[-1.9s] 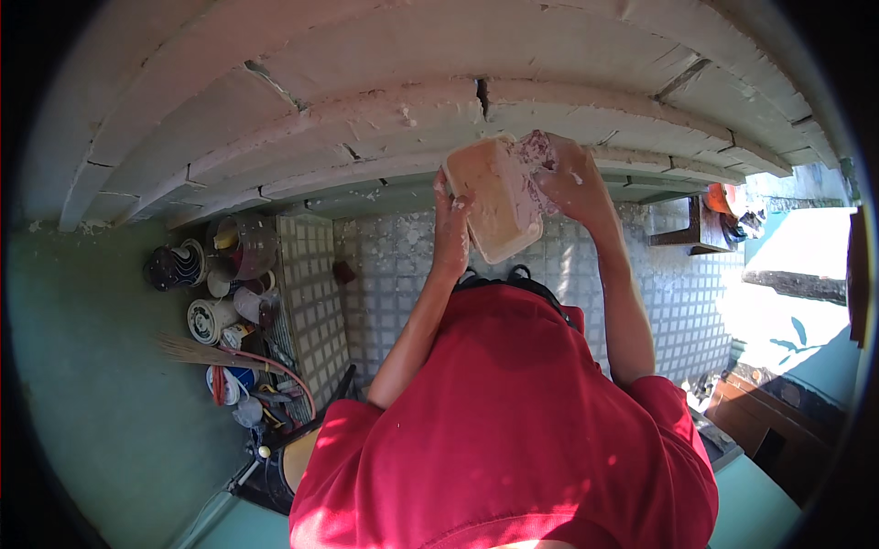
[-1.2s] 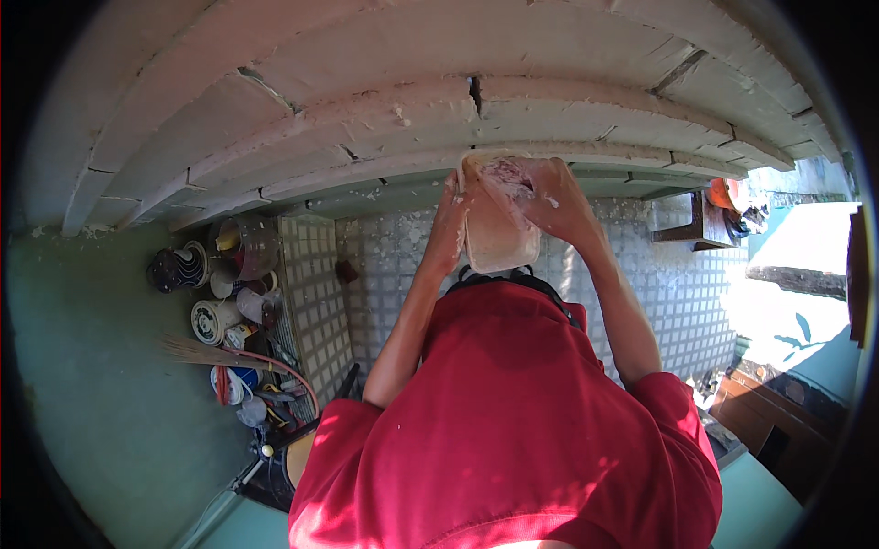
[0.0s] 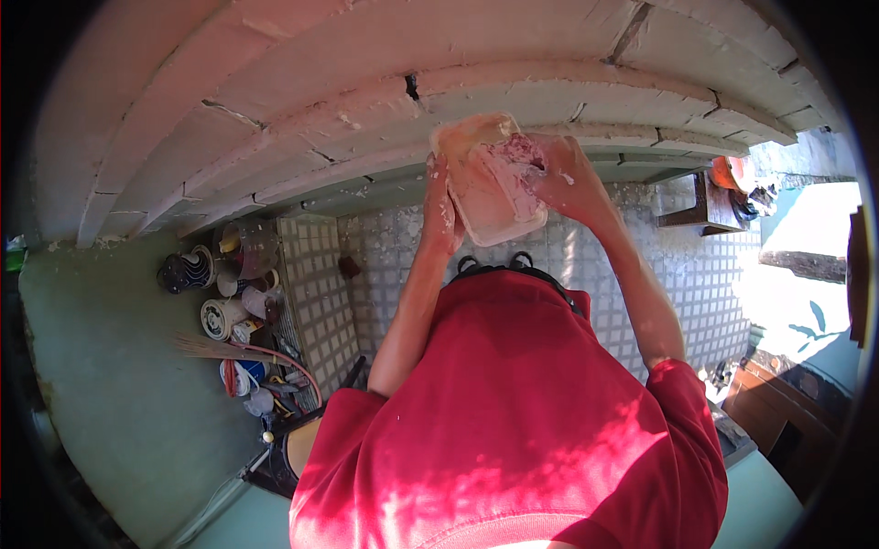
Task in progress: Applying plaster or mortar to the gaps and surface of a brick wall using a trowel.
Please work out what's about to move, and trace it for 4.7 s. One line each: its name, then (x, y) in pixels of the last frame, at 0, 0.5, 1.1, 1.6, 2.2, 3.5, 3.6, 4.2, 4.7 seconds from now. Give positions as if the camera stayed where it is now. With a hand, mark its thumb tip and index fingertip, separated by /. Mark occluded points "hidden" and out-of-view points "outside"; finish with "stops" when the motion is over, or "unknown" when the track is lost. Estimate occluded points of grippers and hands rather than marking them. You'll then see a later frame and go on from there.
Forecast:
rectangular plastic plaster tub: (489, 180) (512, 173) (528, 169) (536, 170) (533, 169) (543, 191) (544, 194) (490, 179) (397, 204)
plaster-covered trowel: (511, 165) (539, 158) (562, 157) (563, 158) (556, 161) (560, 169) (560, 171) (545, 114) (508, 33)
left hand: (439, 158)/(458, 148) (461, 148)/(483, 141) (486, 144)/(492, 135) (495, 144)/(502, 135) (490, 142)/(498, 134) (505, 161)/(515, 153) (506, 163)/(517, 154) (441, 159)/(462, 149) (350, 195)/(372, 180)
right hand: (531, 170)/(519, 147) (553, 168)/(542, 144) (565, 161)/(559, 143) (568, 164)/(561, 145) (561, 169)/(552, 150) (556, 178)/(547, 169) (557, 179)/(548, 169) (564, 129)/(549, 113) (504, 43)/(514, 26)

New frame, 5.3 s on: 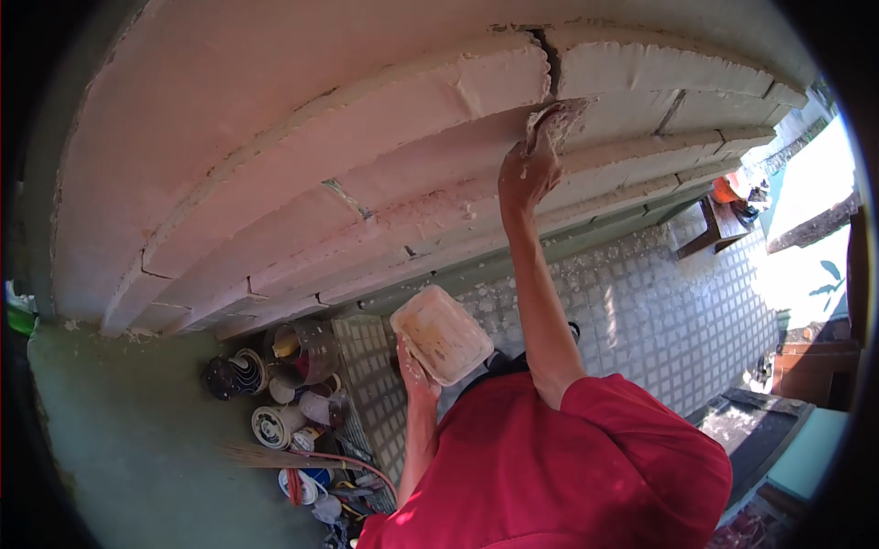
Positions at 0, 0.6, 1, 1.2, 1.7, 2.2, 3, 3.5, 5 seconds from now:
rectangular plastic plaster tub: (441, 335) (441, 330) (456, 337) (450, 349) (455, 345) (457, 343) (460, 340) (449, 348) (447, 347)
plaster-covered trowel: (554, 124) (450, 162) (591, 134) (489, 146) (522, 171) (492, 155) (562, 145) (521, 147) (521, 148)
left hand: (398, 335)/(412, 318) (399, 326)/(415, 306) (412, 340)/(426, 319) (408, 352)/(421, 329) (411, 350)/(424, 326) (415, 343)/(429, 321) (416, 343)/(432, 318) (406, 351)/(421, 325) (405, 350)/(419, 328)
right hand: (527, 144)/(531, 130) (457, 198)/(446, 164) (565, 164)/(566, 136) (483, 175)/(491, 134) (512, 188)/(509, 171) (491, 183)/(492, 142) (551, 169)/(558, 135) (535, 175)/(528, 133) (526, 185)/(521, 144)

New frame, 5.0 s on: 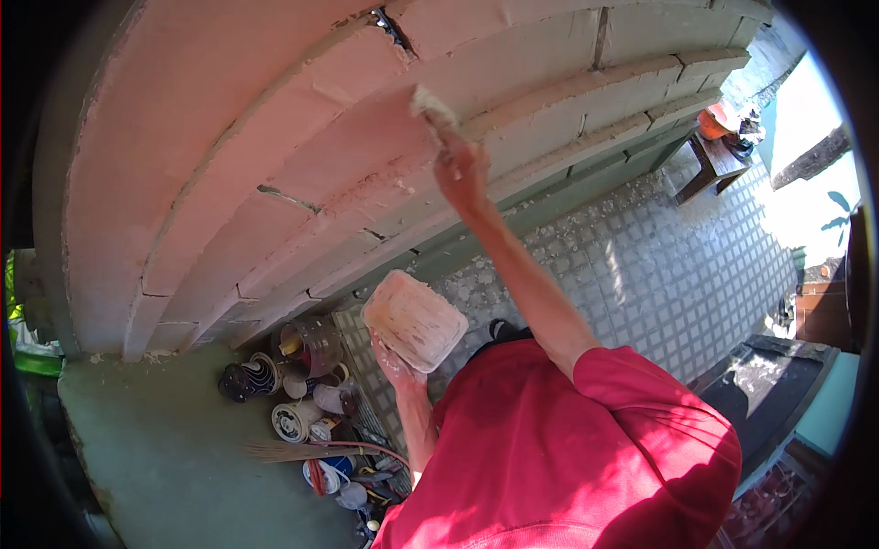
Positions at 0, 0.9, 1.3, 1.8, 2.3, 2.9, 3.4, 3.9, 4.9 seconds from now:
rectangular plastic plaster tub: (413, 321) (417, 318) (413, 320) (416, 317) (412, 320) (413, 319) (410, 319) (401, 321) (384, 337)
plaster-covered trowel: (435, 117) (521, 79) (536, 77) (532, 77) (541, 73) (516, 66) (509, 61) (460, 95) (353, 160)
left hand: (371, 329)/(385, 306) (374, 325)/(386, 302) (370, 329)/(382, 307) (373, 327)/(384, 303) (371, 328)/(383, 304) (372, 328)/(384, 306) (369, 329)/(380, 307) (357, 330)/(373, 304) (343, 349)/(356, 324)
right hand: (450, 150)/(433, 113) (515, 109)/(513, 76) (527, 108)/(523, 72) (522, 110)/(522, 70) (509, 114)/(503, 76) (513, 99)/(509, 64) (503, 91)/(499, 56) (468, 125)/(459, 83) (378, 190)/(352, 155)

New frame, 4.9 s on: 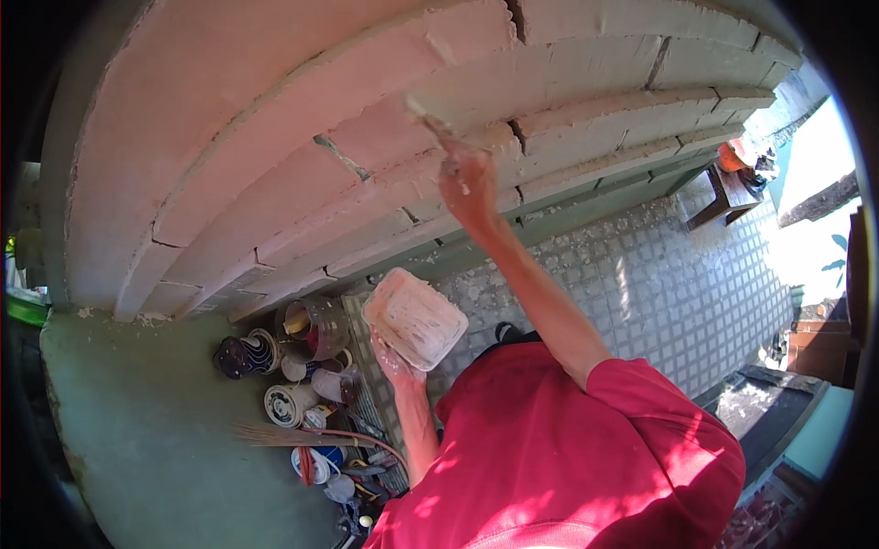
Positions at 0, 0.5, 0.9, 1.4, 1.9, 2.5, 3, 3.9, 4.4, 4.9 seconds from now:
rectangular plastic plaster tub: (415, 318) (410, 320) (411, 315) (417, 307) (419, 307) (430, 296) (428, 297) (425, 299) (407, 341) (396, 341)
plaster-covered trowel: (431, 124) (468, 120) (442, 143) (469, 105) (517, 89) (540, 89) (612, 74) (418, 127) (441, 120) (406, 146)
left hand: (371, 326)/(385, 302) (367, 327)/(380, 304) (367, 322)/(380, 300) (373, 313)/(388, 288) (375, 312)/(389, 290) (387, 294)/(403, 272) (383, 298)/(399, 274) (382, 304)/(397, 280) (366, 356)/(376, 332) (357, 357)/(367, 333)
right hand: (450, 160)/(432, 118) (481, 153)/(469, 116) (464, 164)/(450, 134) (471, 144)/(459, 102) (513, 122)/(507, 88) (543, 125)/(537, 91) (609, 102)/(605, 96) (435, 157)/(425, 126) (426, 146)/(424, 134) (417, 178)/(405, 159)

